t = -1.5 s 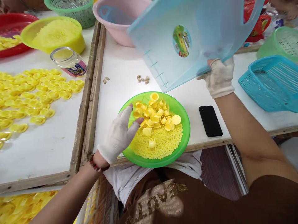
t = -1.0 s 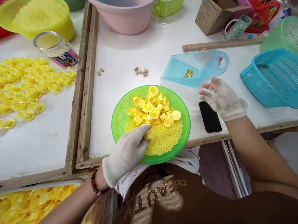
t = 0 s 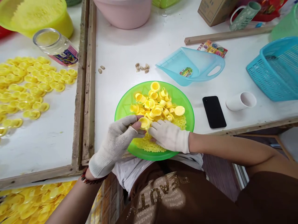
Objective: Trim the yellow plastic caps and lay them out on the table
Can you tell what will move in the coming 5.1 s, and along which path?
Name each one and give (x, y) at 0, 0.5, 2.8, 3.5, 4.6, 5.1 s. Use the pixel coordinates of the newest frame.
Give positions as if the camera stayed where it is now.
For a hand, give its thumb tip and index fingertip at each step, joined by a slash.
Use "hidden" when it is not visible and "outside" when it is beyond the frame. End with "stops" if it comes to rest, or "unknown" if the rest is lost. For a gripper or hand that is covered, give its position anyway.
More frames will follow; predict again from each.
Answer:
yellow plastic cap: (145, 123) (159, 129) hidden hidden hidden hidden
yellow plastic cap: hidden hidden hidden (139, 121) (118, 120) hidden
left hand: (144, 123)/(144, 120) (156, 125)/(156, 130) (49, 116)/(54, 118) (137, 119)/(138, 124) (110, 117)/(112, 120) unknown
right hand: (151, 138)/(152, 133) (160, 93)/(160, 109) (150, 123)/(148, 126) (145, 139)/(152, 141) (158, 140)/(158, 142) (165, 125)/(161, 124)

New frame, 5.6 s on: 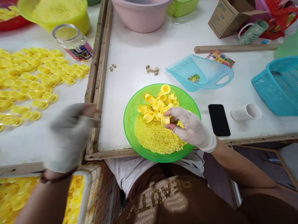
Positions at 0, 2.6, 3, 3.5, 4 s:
yellow plastic cap: hidden (166, 124) (146, 123) (155, 126) (166, 130)
right hand: (167, 124)/(164, 118) (170, 125)/(168, 120) (159, 138)/(158, 134) (164, 113)/(172, 126) (185, 93)/(174, 115)

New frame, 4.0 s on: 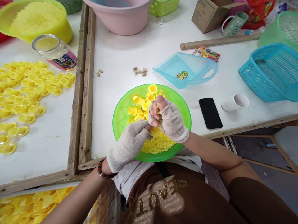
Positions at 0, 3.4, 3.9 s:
yellow plastic cap: hidden (145, 119) (139, 126)
right hand: (162, 93)/(158, 114) (152, 116)/(153, 119) (155, 137)/(159, 136)

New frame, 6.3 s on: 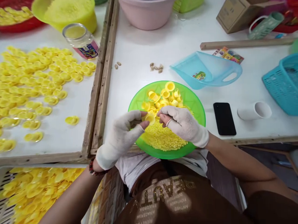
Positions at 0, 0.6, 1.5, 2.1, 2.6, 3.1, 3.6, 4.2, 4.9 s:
yellow plastic cap: (150, 117) (157, 123) (165, 126) (167, 126) (112, 132) (62, 136) stops
yellow plastic cap: hidden hidden hidden hidden hidden (168, 116) (151, 122) (167, 128) (169, 129)
left hand: (152, 124)/(148, 116) (157, 122)/(157, 124) (167, 123)/(163, 125) (167, 125)/(165, 129) unknown
right hand: (159, 119)/(157, 122) (166, 109)/(175, 120) (169, 120)/(173, 125) (170, 114)/(169, 117) (173, 122)/(173, 125) (174, 116)/(174, 119) (165, 126)/(164, 126) (177, 96)/(175, 113) (180, 96)/(175, 110)

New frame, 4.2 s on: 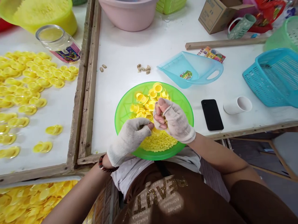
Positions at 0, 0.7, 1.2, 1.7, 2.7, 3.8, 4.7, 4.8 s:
yellow plastic cap: (156, 130) (158, 131) (152, 123) (154, 126) (31, 131) (53, 115) (38, 155) (43, 152)
left hand: (152, 126)/(151, 132) (155, 126)/(153, 134) (149, 122)/(149, 126) (150, 124)/(149, 128) (23, 131)/(25, 136) (63, 118)/(59, 113) (28, 154)/(39, 152) (33, 151)/(43, 149)
right hand: (160, 98)/(161, 115) (162, 97)/(161, 111) (160, 124)/(159, 121) (165, 122)/(160, 124) (159, 127)/(157, 126) (156, 130)/(153, 128) (58, 122)/(60, 123) (61, 123)/(63, 124)

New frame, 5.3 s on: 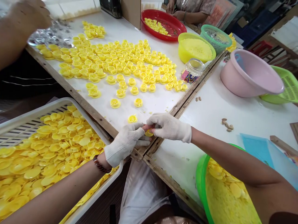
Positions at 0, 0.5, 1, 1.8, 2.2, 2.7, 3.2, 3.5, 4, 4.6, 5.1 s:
yellow plastic cap: (149, 132) (137, 131) (138, 132) stops
left hand: (153, 127)/(152, 128) (136, 131)/(136, 128) (138, 131)/(138, 128) (140, 129)/(140, 130) (138, 129)/(139, 129) (138, 130)/(138, 129) (141, 129)/(141, 129) (140, 129)/(140, 129) (140, 130)/(139, 128) (142, 129)/(141, 130) (140, 130)/(139, 128)
right hand: (154, 132)/(148, 131) (174, 99)/(171, 102) (164, 110)/(160, 111) (144, 128)/(139, 129) (147, 110)/(145, 112) (150, 121)/(150, 123) (141, 126)/(139, 130) (149, 124)/(148, 126) (166, 112)/(160, 114) (148, 126)/(143, 129) (159, 124)/(156, 118)

